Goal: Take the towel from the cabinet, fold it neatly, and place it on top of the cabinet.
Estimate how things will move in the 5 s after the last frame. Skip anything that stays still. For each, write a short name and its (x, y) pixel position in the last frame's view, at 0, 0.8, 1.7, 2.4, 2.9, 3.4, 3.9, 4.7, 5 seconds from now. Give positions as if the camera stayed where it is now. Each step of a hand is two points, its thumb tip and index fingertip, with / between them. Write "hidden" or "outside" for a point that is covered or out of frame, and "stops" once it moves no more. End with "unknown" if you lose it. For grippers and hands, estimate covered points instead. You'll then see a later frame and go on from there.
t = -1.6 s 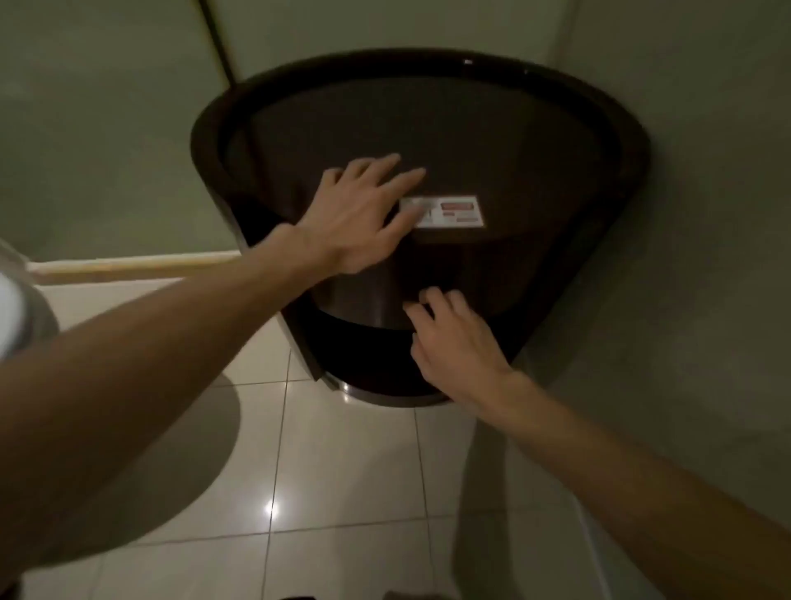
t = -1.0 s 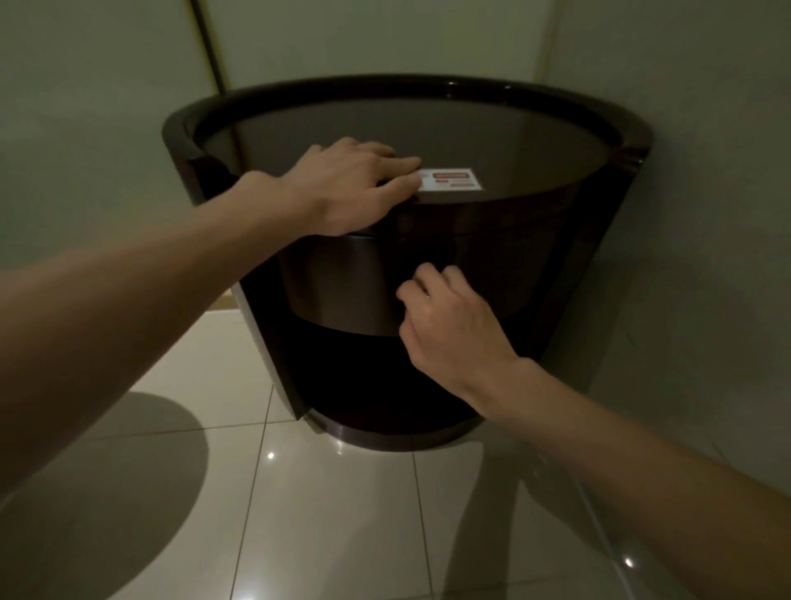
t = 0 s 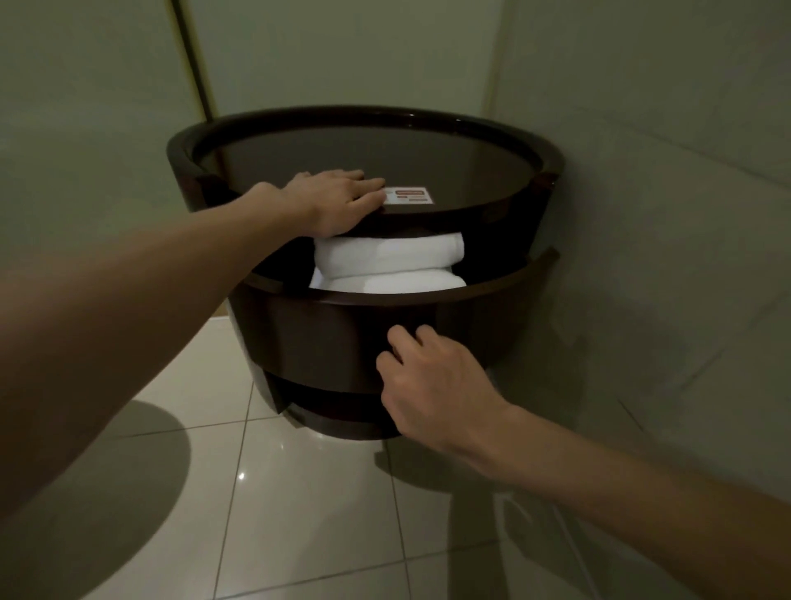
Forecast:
dark curved wooden drawer: (371, 336) (401, 377) (382, 394) stops
white hand towel: (389, 254) (389, 254) (386, 257) (389, 264) (397, 261) (381, 245) (381, 184) (376, 168) (386, 175)
left hand: (382, 194)/(379, 179) (374, 198)/(376, 186) (364, 266)/(360, 228) (367, 279)/(361, 242) (365, 268)/(379, 225) (357, 258)/(352, 198) (321, 127)/(335, 98) (341, 185)/(352, 147) (380, 150)/(378, 121)
right hand: (394, 377)/(403, 388) (408, 460)/(416, 451) (413, 266)/(394, 232) (414, 265)/(415, 251) (417, 285)/(410, 237) (409, 238)/(410, 202) (422, 127)/(425, 111) (412, 179)/(397, 142) (398, 164)/(394, 137)

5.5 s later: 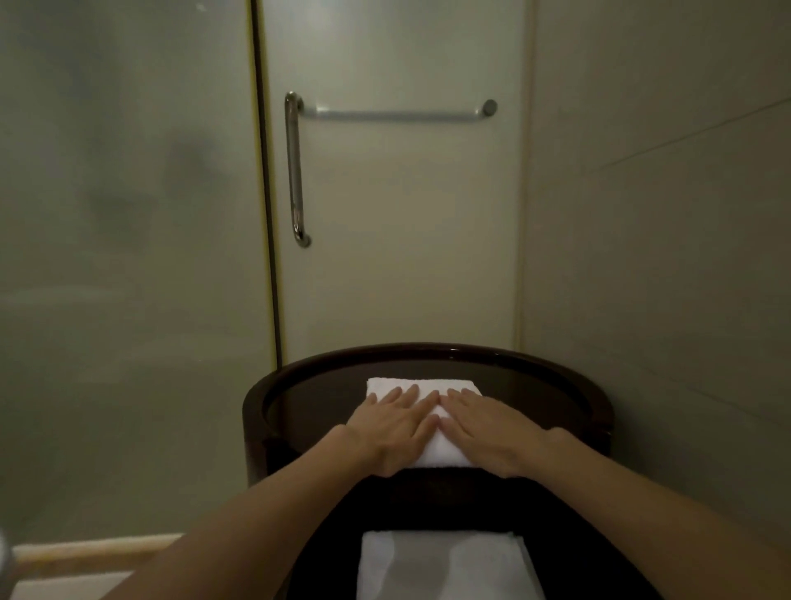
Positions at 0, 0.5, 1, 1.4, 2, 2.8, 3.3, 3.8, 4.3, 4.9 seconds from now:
white hand towel: (445, 568) (445, 568) (446, 564) (464, 575) (434, 532) (445, 429) (420, 273) (433, 388) (434, 397) (433, 384)
left hand: (437, 418)/(435, 388) (440, 556)/(442, 533) outside/(465, 596) outside/(472, 578) (435, 548)/(453, 508) (427, 391)/(438, 339) (400, 245)/(405, 211) (419, 404)/(424, 363) (442, 458)/(421, 397) (441, 426)/(424, 361)
right hand: (438, 415)/(436, 388) outside/(449, 569) outside outside outside/(462, 524) (484, 376)/(478, 352) (445, 240)/(438, 218) (460, 397)/(449, 366) (460, 417)/(463, 399) (449, 424)/(444, 372)

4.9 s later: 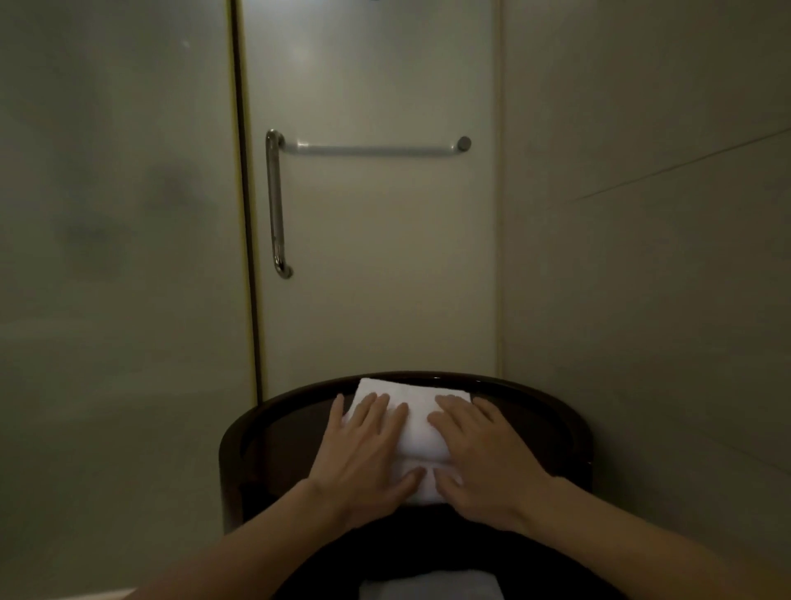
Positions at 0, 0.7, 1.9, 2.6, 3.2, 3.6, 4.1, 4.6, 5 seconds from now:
white hand towel: (415, 419) (420, 433) stops
white hand towel: (433, 588) (433, 588) outside (456, 587) (427, 469) (406, 337) (423, 354) (419, 397) (421, 403)
left hand: (423, 465)/(405, 396) (420, 475)/(419, 415) outside (439, 567)/(439, 498) (405, 416)/(406, 391) (380, 290)/(377, 270) (394, 351)/(404, 326) (421, 415)/(416, 360) (428, 429)/(423, 379)
right hand: (431, 463)/(425, 407) (442, 483)/(432, 428) outside (469, 526)/(466, 513) (452, 401)/(446, 376) (421, 271)/(426, 255) (458, 347)/(447, 328) (436, 424)/(428, 373) (430, 449)/(424, 384)

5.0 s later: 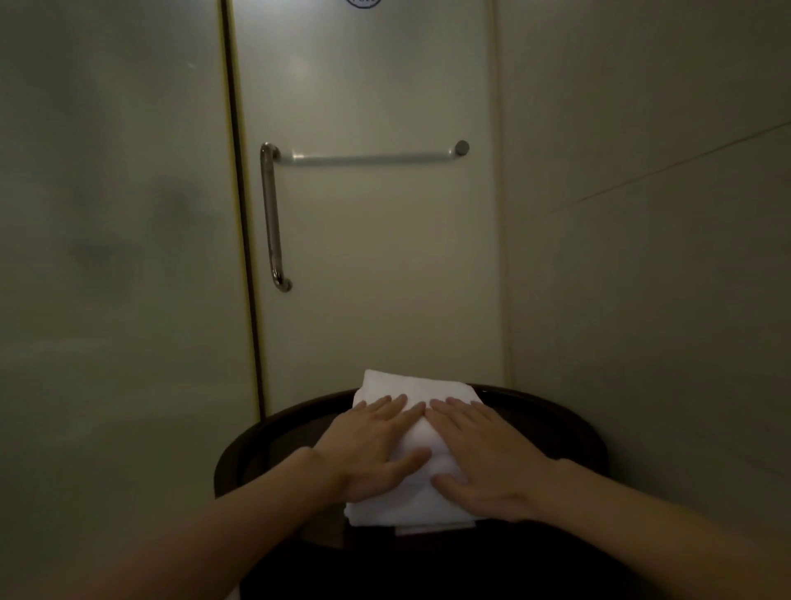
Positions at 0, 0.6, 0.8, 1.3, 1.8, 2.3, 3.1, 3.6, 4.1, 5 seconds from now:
left hand: (427, 450)/(423, 395) (425, 465)/(425, 398) (424, 481)/(422, 405) (427, 478)/(419, 417) (432, 481)/(422, 417) (432, 483)/(425, 419) (434, 476)/(423, 418) (430, 475)/(422, 422) (424, 479)/(418, 424) (417, 502)/(417, 423)
right hand: (430, 472)/(424, 400) (443, 493)/(429, 416) (457, 551)/(435, 470) outside outside outside outside/(440, 539) outside/(429, 543) outside/(440, 552) outside/(453, 562)

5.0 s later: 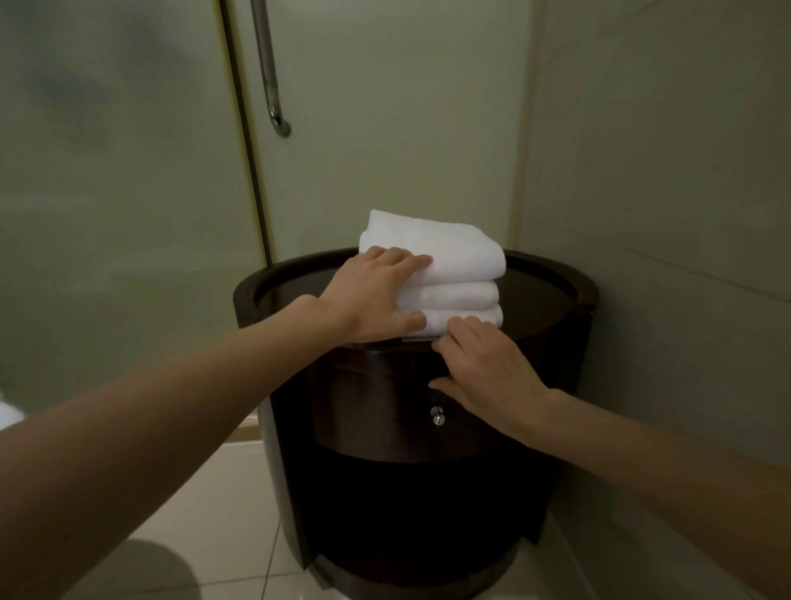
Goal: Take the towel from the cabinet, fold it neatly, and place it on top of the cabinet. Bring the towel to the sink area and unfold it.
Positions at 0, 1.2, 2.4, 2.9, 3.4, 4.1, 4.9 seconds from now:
white hand towel: (439, 322) (425, 303) (426, 311) (425, 264) (395, 67) outside outside
white hand towel: (446, 296) (426, 275) (432, 288) (430, 238) (400, 37) outside outside
white hand towel: (435, 250) (432, 238) (432, 241) (433, 198) outside outside outside
left hand: (424, 313)/(426, 252) (396, 303)/(422, 218) (400, 313)/(410, 252) (406, 254)/(422, 194) (359, 42)/outside outside outside
right hand: (440, 396)/(450, 363) (450, 311)/(446, 229) (455, 315)/(459, 262) (441, 252)/(446, 210) (413, 27)/outside outside outside

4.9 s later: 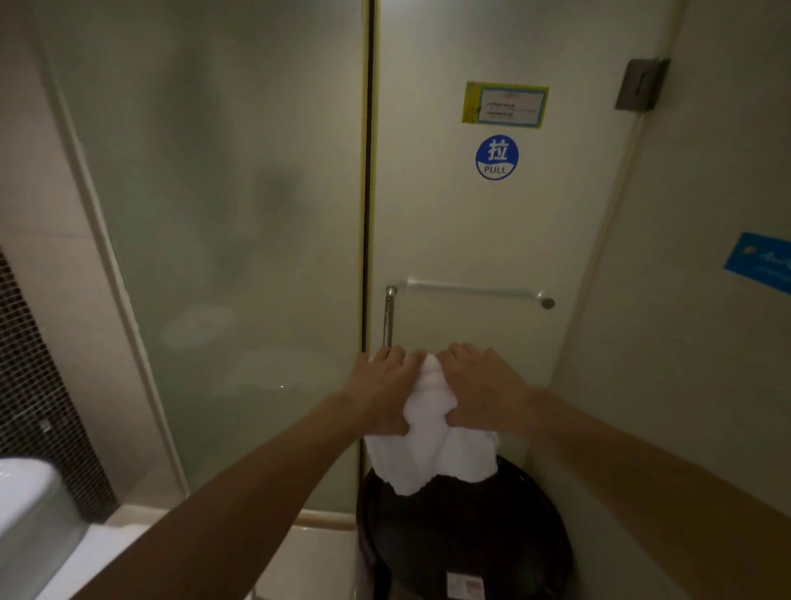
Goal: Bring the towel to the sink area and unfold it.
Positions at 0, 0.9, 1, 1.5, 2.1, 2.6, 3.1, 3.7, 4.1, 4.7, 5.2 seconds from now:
white hand towel: (428, 435) (359, 459) (356, 453) (314, 476) outside outside hidden hidden hidden hidden hidden
white hand towel: (429, 385) (351, 415) (346, 412) (291, 445) outside outside hidden hidden hidden hidden hidden
white hand towel: (430, 365) (347, 397) (342, 395) (283, 432) outside hidden hidden hidden hidden hidden hidden
left hand: (410, 419)/(421, 345) (341, 452)/(330, 394) (341, 448)/(326, 393) (297, 483)/(265, 435) outside unknown
right hand: (437, 407)/(438, 366) (367, 434)/(354, 391) (362, 431)/(347, 388) (318, 450)/(290, 424) outside unknown

